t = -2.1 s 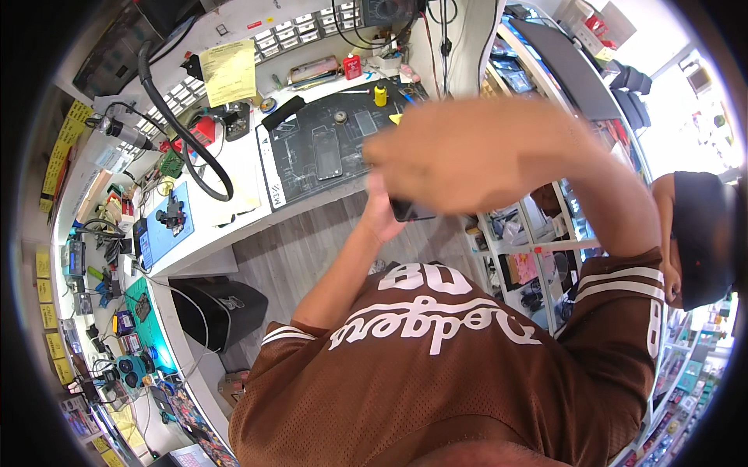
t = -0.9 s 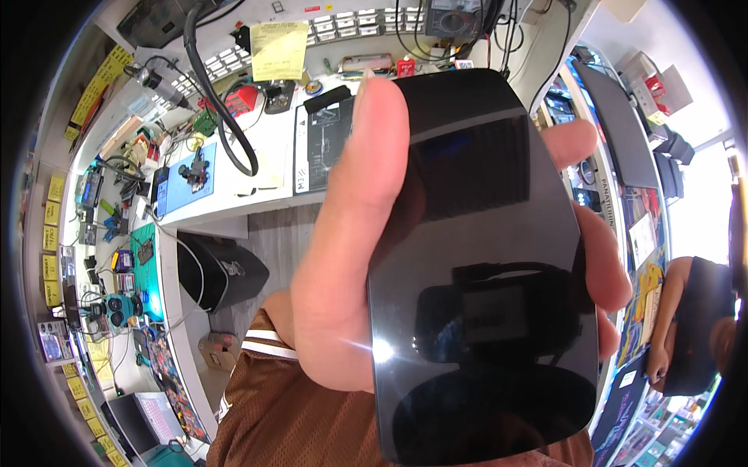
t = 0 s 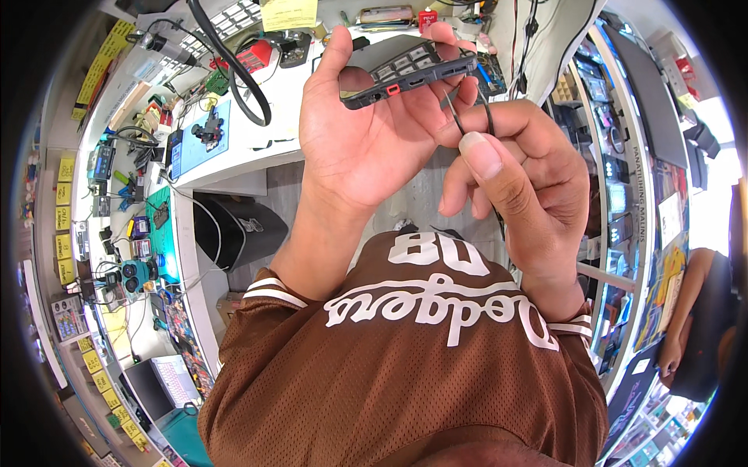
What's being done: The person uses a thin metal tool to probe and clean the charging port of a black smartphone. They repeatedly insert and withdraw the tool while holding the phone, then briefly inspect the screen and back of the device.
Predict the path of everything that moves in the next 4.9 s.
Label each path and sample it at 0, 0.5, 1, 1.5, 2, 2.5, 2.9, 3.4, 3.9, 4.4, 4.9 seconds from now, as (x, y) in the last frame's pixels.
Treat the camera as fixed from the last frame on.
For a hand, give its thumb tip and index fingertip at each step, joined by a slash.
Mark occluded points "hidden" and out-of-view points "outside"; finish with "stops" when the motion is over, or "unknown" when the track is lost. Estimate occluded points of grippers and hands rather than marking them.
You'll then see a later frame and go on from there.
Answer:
black smartphone: (404, 70) (439, 65) (459, 59) (474, 59) (466, 57) (470, 58) (465, 54) (465, 62) (454, 57) (467, 62) (474, 60)
black metal tweezers: (479, 140) (511, 130) (538, 117) (548, 110) (565, 104) (596, 115) (578, 118) (576, 127) (599, 129) (584, 142) (580, 131)
left hand: (343, 29)/(440, 29) (378, 12)/(479, 21) (396, 5)/(490, 7) outside/(517, 13) outside/(491, 7) outside/(503, 10) outside/(503, 7) outside/(492, 6) outside/(473, 5) outside/(500, 7) outside/(513, 17)
right hand: (474, 150)/(453, 127) (508, 149)/(483, 124) (538, 140)/(518, 106) (549, 137)/(537, 110) (563, 123)/(563, 117) (574, 130)/(578, 134) (569, 128)/(577, 138) (561, 135)/(570, 141) (576, 136)/(583, 133) (560, 135)/(569, 128) (571, 144)/(572, 119)

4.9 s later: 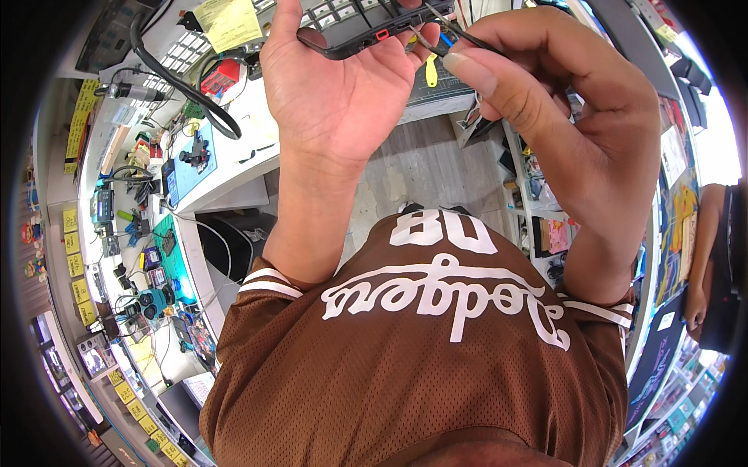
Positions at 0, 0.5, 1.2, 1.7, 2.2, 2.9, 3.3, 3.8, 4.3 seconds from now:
black smartphone: (366, 23) (376, 21) (388, 25) (384, 21) (388, 17) (385, 19) (386, 21) (380, 28) (380, 35)
black metal tweezers: (482, 49) (490, 55) (496, 81) (487, 76) (473, 58) (476, 75) (460, 74) (465, 87) (454, 112)
right hand: (471, 66)/(472, 40) (511, 57)/(473, 57) (484, 70)/(460, 53) (504, 70)/(464, 70) (463, 36)/(460, 50) (487, 62)/(453, 71) (475, 73)/(451, 82) (480, 78)/(451, 88) (463, 104)/(434, 112)

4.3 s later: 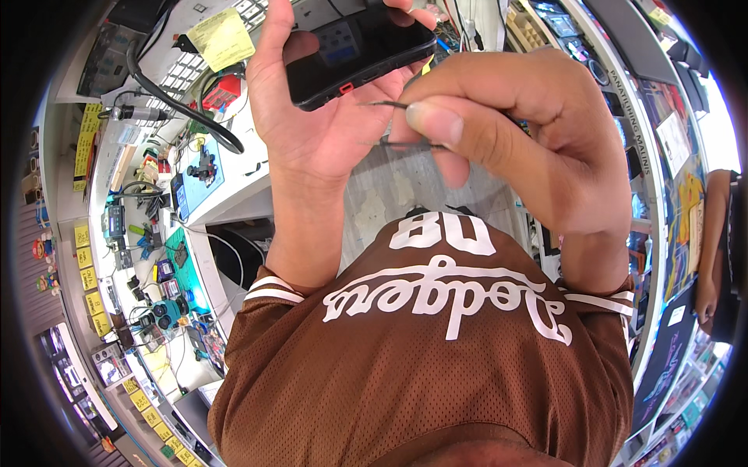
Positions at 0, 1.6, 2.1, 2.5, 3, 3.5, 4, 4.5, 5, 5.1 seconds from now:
black smartphone: (353, 51) (336, 25) (330, 31) (307, 37) (302, 45) (286, 52) (289, 55) (296, 47) (284, 40) (291, 35)
black metal tweezers: (418, 126) (455, 40) (427, 41) (437, 40) (422, 69) (399, 80) (410, 68) (395, 74) (410, 71) (400, 67)
left hand: outside outside (235, 1)/outside (209, 14)/outside (216, 17)/outside (197, 32)/outside (202, 34)/outside (216, 28)/outside (201, 45)/outside (208, 40)/outside
right hand: (423, 118)/(401, 127) (468, 49)/(446, 46) (430, 61)/(425, 50) (421, 64)/(424, 52) (399, 77)/(418, 79) (373, 80)/(414, 81) (396, 81)/(416, 92) (369, 86)/(394, 95) (374, 61)/(398, 58) (365, 76)/(376, 59)

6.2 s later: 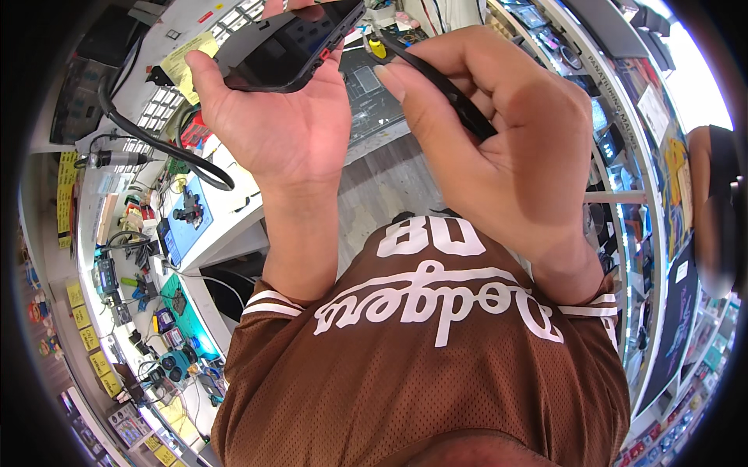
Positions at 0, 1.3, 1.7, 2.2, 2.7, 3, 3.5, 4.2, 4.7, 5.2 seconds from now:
black smartphone: (286, 47) (406, 196) (451, 132) (344, 148) (530, 113) (556, 114) (511, 90) (516, 81) (520, 85) (521, 87)
black metal tweezers: (437, 79) (613, 131) (584, 146) (556, 160) (598, 180) (620, 192) (592, 141) (591, 123) (607, 128) (607, 138)
left hand: (194, 62)/outside (275, 21)/(554, 43) (363, 14)/(521, 43) (333, 121)/(369, 115) (520, 77)/(553, 98) (542, 76)/(573, 98) (479, 53)/(526, 60) (476, 34)/(533, 41) (483, 26)/(539, 35) (488, 24)/(537, 31)
right hand: (402, 88)/(418, 69) (621, 109)/(603, 105) (593, 143)/(581, 135) (553, 166)/(547, 163) (672, 283)/(670, 282) (617, 195)/(608, 176) (586, 149)/(579, 130) (591, 118)/(580, 104) (609, 121)/(610, 117) (612, 131)/(610, 126)

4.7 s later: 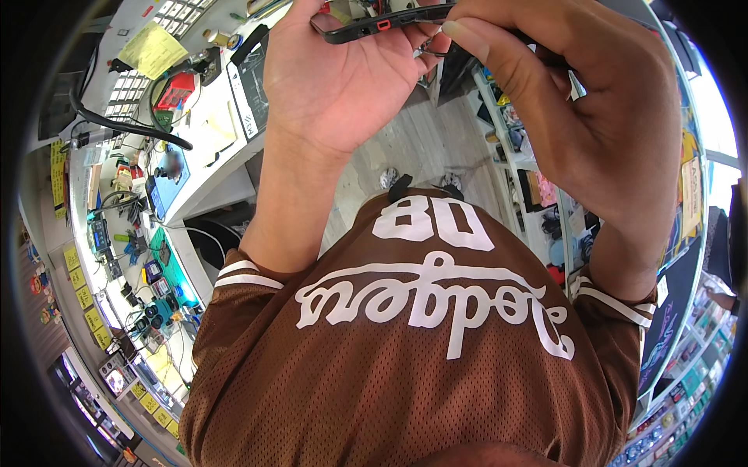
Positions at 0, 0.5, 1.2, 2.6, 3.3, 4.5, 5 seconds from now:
black smartphone: (383, 18) (376, 19) (380, 23) (367, 30) (374, 26) (374, 15) (374, 17)
black metal tweezers: (473, 41) (473, 57) (487, 63) (477, 83) (477, 64) (469, 32) (470, 44)
right hand: (476, 29)/(477, 21) (475, 42)/(477, 35) (486, 50)/(478, 38) (482, 59)/(480, 47) (477, 49)/(471, 35) (479, 21)/(480, 17) (472, 35)/(473, 26)

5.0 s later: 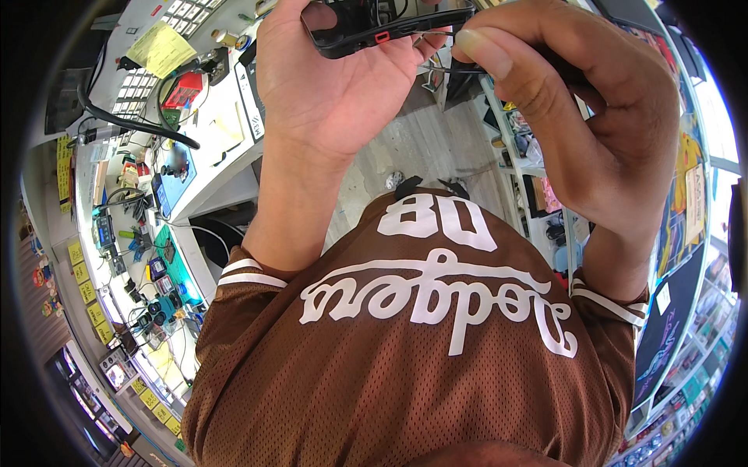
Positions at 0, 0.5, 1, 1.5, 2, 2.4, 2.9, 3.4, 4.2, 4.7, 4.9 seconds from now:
black smartphone: (383, 23) (385, 27) (389, 25) (388, 24) (319, 121) (254, 203) (244, 210) (251, 209) (291, 193) (284, 197) (284, 195)
black metal tweezers: (479, 56) (480, 76) (478, 81) (482, 59) (364, 129) (348, 140) (371, 29) outside hidden hidden hidden
left hand: outside outside outside outside (266, 105)/(325, 72) (222, 204)/(253, 170) (221, 211)/(247, 184) (228, 213)/(250, 187) (268, 196)/(291, 175) (263, 201)/(283, 179) (262, 199)/(283, 177)
right hand: (481, 46)/(482, 36) (486, 59)/(485, 50) (482, 55)/(483, 50) (481, 36)/(480, 30) (465, 91)/(461, 105) (338, 143)/(349, 155) (377, 33)/(379, 41) outside outside outside outside

